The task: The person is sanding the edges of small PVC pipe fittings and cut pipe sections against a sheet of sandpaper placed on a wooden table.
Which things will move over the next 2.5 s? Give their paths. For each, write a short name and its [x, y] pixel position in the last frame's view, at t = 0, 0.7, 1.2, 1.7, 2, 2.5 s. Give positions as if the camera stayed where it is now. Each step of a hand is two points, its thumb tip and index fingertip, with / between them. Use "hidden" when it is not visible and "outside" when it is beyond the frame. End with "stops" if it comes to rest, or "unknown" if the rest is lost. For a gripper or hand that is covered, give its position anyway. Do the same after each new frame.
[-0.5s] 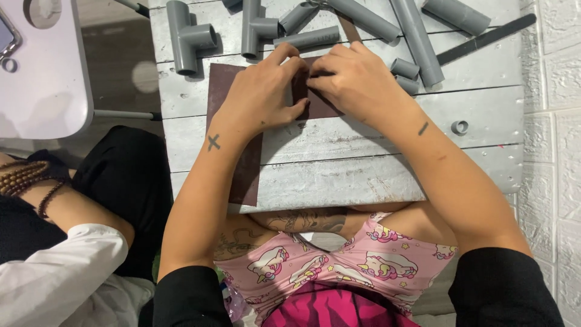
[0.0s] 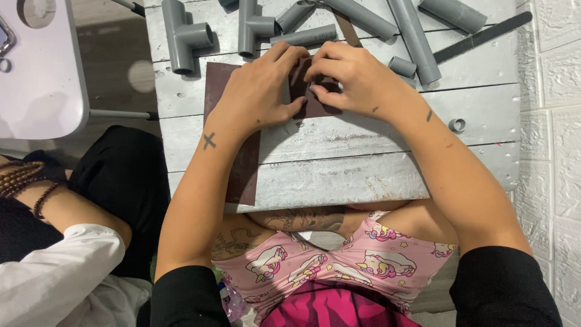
small gray PVC ring: [310, 84] [312, 85] [314, 86] [311, 78] [312, 66] [304, 70]
left hand: [297, 98]/[302, 55] [296, 98]/[305, 50] [296, 99]/[303, 46] [297, 99]/[307, 41] [301, 82]/[307, 47] [306, 88]/[302, 60]
right hand: [318, 88]/[314, 80] [320, 86]/[314, 79] [323, 89]/[317, 83] [312, 80]/[314, 73] [315, 74]/[320, 69] [312, 96]/[307, 69]

